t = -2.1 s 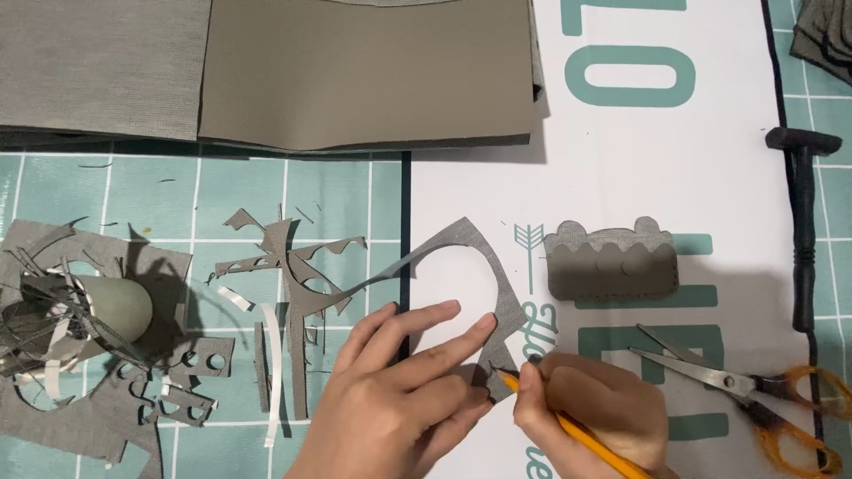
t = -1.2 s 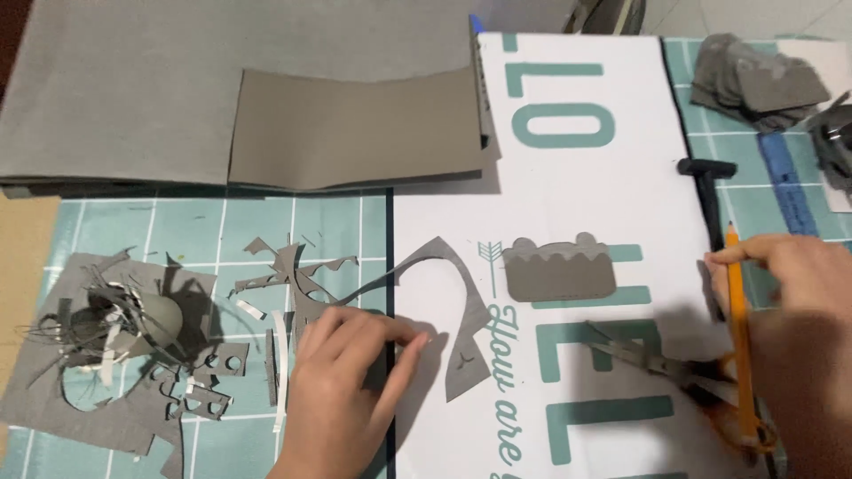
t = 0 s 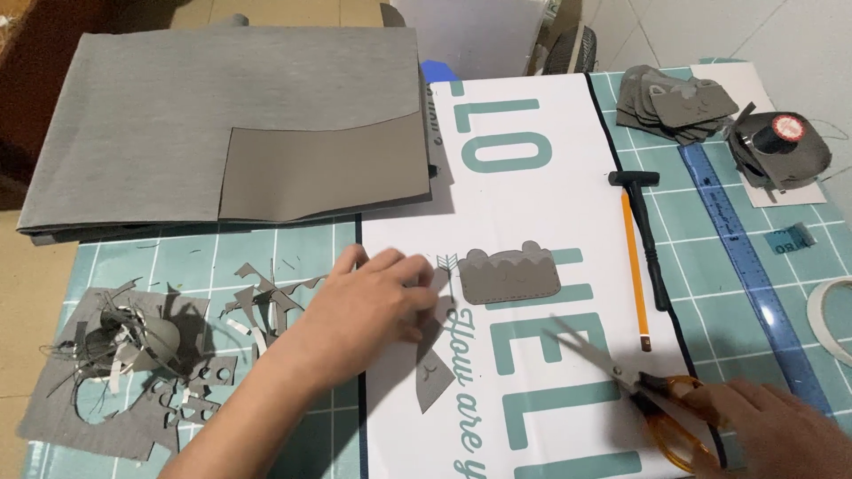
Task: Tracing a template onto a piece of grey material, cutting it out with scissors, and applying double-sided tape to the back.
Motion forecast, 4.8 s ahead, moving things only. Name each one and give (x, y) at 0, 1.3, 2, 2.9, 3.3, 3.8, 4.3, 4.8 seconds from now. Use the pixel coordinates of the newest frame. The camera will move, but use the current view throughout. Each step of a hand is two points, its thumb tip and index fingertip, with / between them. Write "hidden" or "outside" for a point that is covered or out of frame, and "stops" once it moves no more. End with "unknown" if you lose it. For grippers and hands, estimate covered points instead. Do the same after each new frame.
orange-handled scissors: (632, 383) (514, 384) (490, 376) (513, 382) (515, 383) (547, 368) (603, 339) (610, 296)
grey scrap with curved cutout: (437, 282) (405, 271) (402, 288) (263, 276) (130, 266) (235, 258) stops
small grey traced piece: hidden hidden hidden (415, 320) (415, 320) (415, 320) (494, 325) (518, 343)
left hand: (416, 336)/(417, 320) (412, 267)/(412, 282) (417, 284)/(406, 305) (233, 274)/(250, 263) (113, 290)/(80, 246) (408, 326)/(398, 287) (493, 343)/(474, 339) (502, 349)/(512, 345)
right hand: (681, 462)/(697, 405) (529, 411)/(517, 409) (486, 420)/(489, 418) (534, 425)/(534, 437) (522, 427)/(531, 455) (557, 409)/(563, 414) (540, 396)/(559, 388) (524, 348)/(525, 359)

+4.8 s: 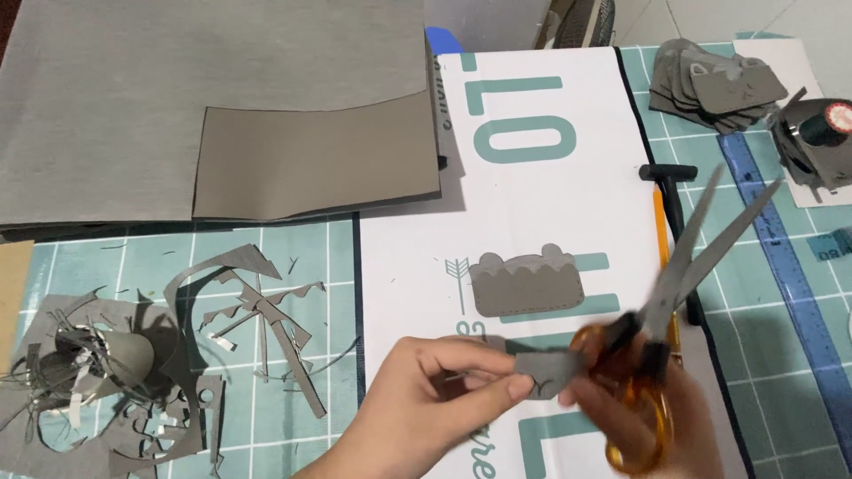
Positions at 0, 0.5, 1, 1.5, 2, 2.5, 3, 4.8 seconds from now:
orange-handled scissors: (655, 323) (536, 422) (540, 420) (541, 420) (540, 419) (544, 423) stops
small grey traced piece: (543, 373) (497, 336) (510, 342) (509, 341) (507, 339) (509, 343) (501, 343) (492, 343)
left hand: (528, 386)/(539, 380) (485, 347)/(473, 352) (497, 363)/(484, 366) (497, 362)/(483, 364) (494, 361)/(483, 360) (500, 367)/(484, 375) (496, 361)/(486, 373) (476, 346)/(465, 353)
right hand: (547, 373)/(548, 385) (514, 444)/(520, 453) (533, 439)/(528, 468) (517, 477)/(527, 471) (545, 464)/(532, 462) (518, 476)/(523, 461) (522, 441)/(527, 463) (531, 433)/(527, 452)

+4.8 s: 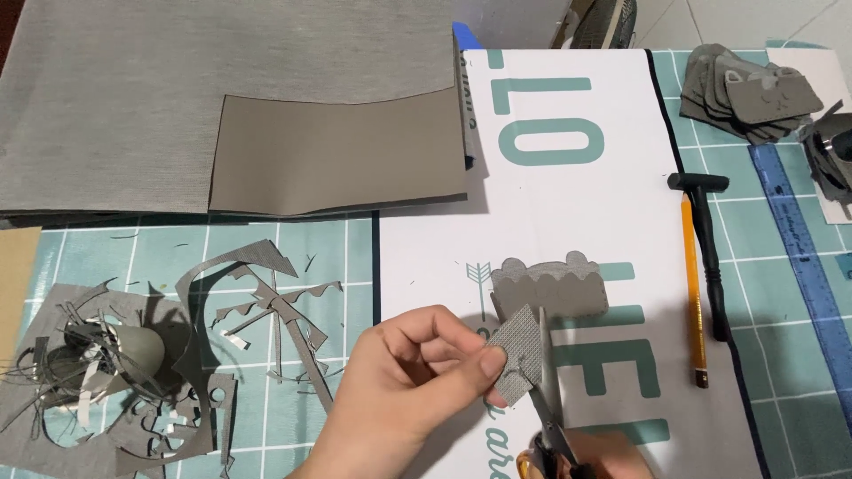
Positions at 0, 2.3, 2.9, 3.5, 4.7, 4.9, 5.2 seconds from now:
small grey traced piece: (516, 357) (530, 361) (531, 365) (534, 368) (533, 377) stops
left hand: (498, 358)/(487, 365) (520, 368)/(519, 370) (516, 369)/(515, 374) (524, 377)/(519, 382) (518, 375)/(520, 364) (516, 378)/(516, 363) (517, 377)/(505, 361)
right hand: (535, 440)/(530, 459) (556, 407)/(544, 468) (555, 426)/(539, 457) (559, 433)/(543, 467) (547, 425)/(567, 458) (555, 467)/(562, 471) outside/(547, 447)

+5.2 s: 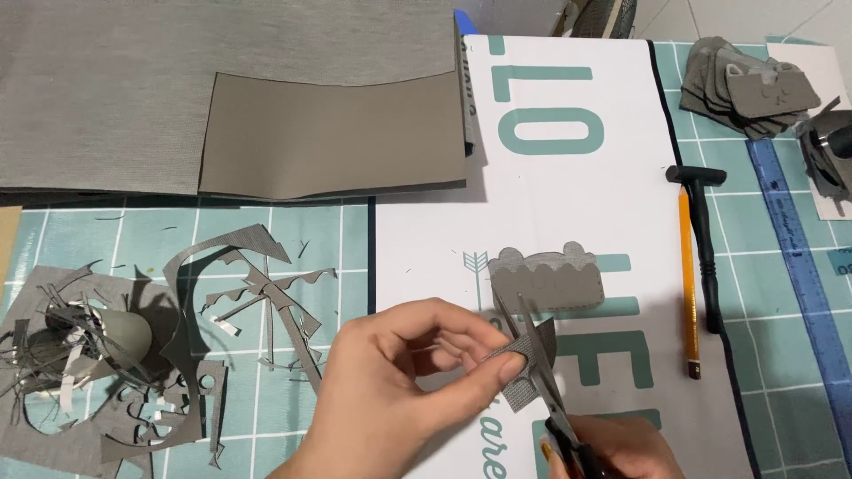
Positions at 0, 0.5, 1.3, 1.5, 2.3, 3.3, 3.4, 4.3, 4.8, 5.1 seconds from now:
orange-handled scissors: (558, 414) (554, 411) (552, 413) (552, 414) (551, 414) (549, 415) (549, 415) (546, 419) stops
small grey traced piece: (527, 363) (527, 329) (524, 339) (523, 343) (525, 341) (524, 346) (524, 347) (522, 354) stops
left hand: (517, 365)/(505, 349) (491, 330)/(493, 311) (500, 346)/(501, 358) (501, 350)/(494, 365) (499, 340)/(499, 361) (499, 337)/(496, 356) (500, 340)/(495, 360) (498, 342)/(493, 362) (498, 343)/(481, 352) (495, 339)/(483, 349)
right hand: (540, 471)/(539, 437) (536, 450)/(539, 447) (534, 409)/(566, 440) (547, 423)/(551, 441) (529, 446)/(542, 456) (540, 443)/(546, 458) (531, 456)/(541, 453) (521, 468)/(532, 459) outside/(528, 469) (522, 470)/(530, 464)

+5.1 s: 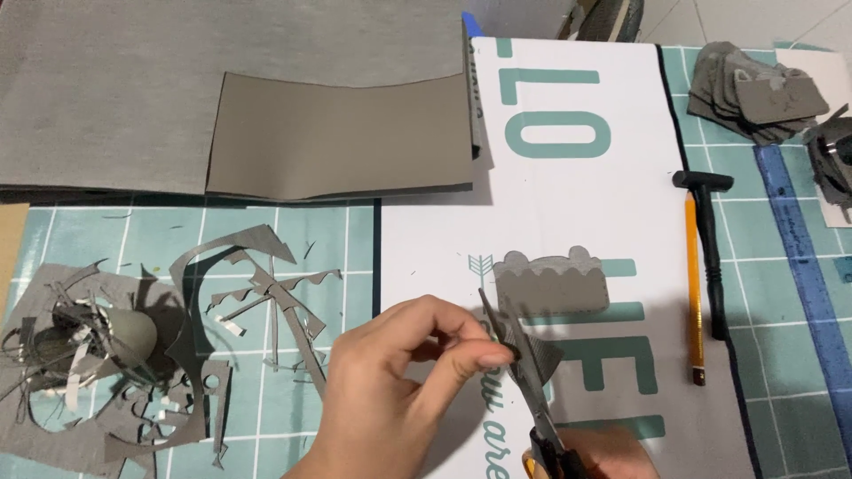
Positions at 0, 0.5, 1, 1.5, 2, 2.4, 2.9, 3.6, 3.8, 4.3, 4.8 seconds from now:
left hand: (501, 342)/(488, 352) (501, 337)/(506, 345) (499, 336)/(503, 344) (505, 338)/(500, 342) (511, 348)/(503, 360) (512, 347)/(509, 360) (513, 346)/(506, 364) (521, 356)/(511, 368) stops
right hand: (523, 473)/(531, 467) (526, 454)/(535, 465) outside/(531, 474) outside/(551, 478) (521, 453)/(535, 452) (532, 429)/(536, 447) (538, 422)/(540, 444) (562, 452)/(557, 464) (553, 463)/(553, 465) (540, 432)/(547, 455) (543, 442)/(549, 457)

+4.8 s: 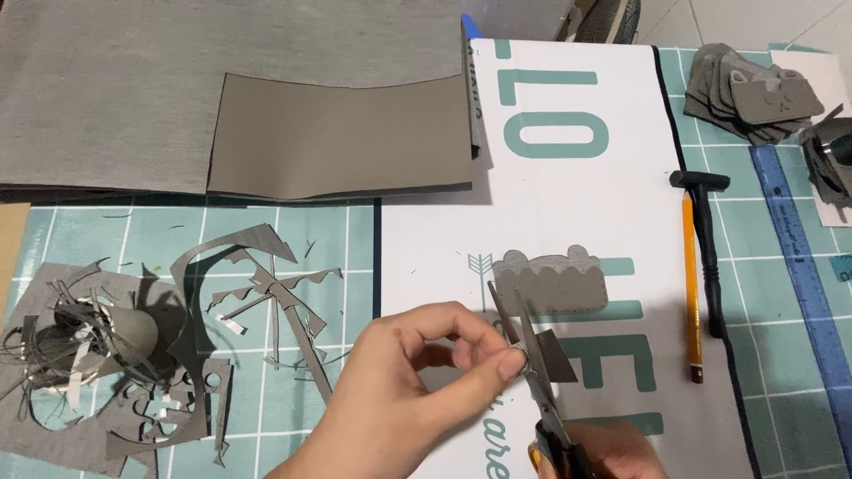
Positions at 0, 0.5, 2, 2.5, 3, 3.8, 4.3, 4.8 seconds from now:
small grey traced piece: (532, 357) (527, 351) (530, 356) (521, 360) (523, 356) (520, 340) (521, 351) (523, 349)
left hand: (519, 356)/(511, 368) (507, 340)/(506, 358) (522, 364)/(516, 369) (507, 350)/(509, 363) (508, 358)/(509, 366) (512, 350)/(516, 355) (519, 362)/(517, 367) (515, 356)/(516, 360)
right hand: (542, 441)/(548, 456) (564, 459)/(571, 474) (548, 460)/(549, 451) (559, 470)/(551, 461) (541, 451)/(545, 443) (541, 438)/(550, 462) (551, 407)/(541, 434) (548, 410)/(546, 444)

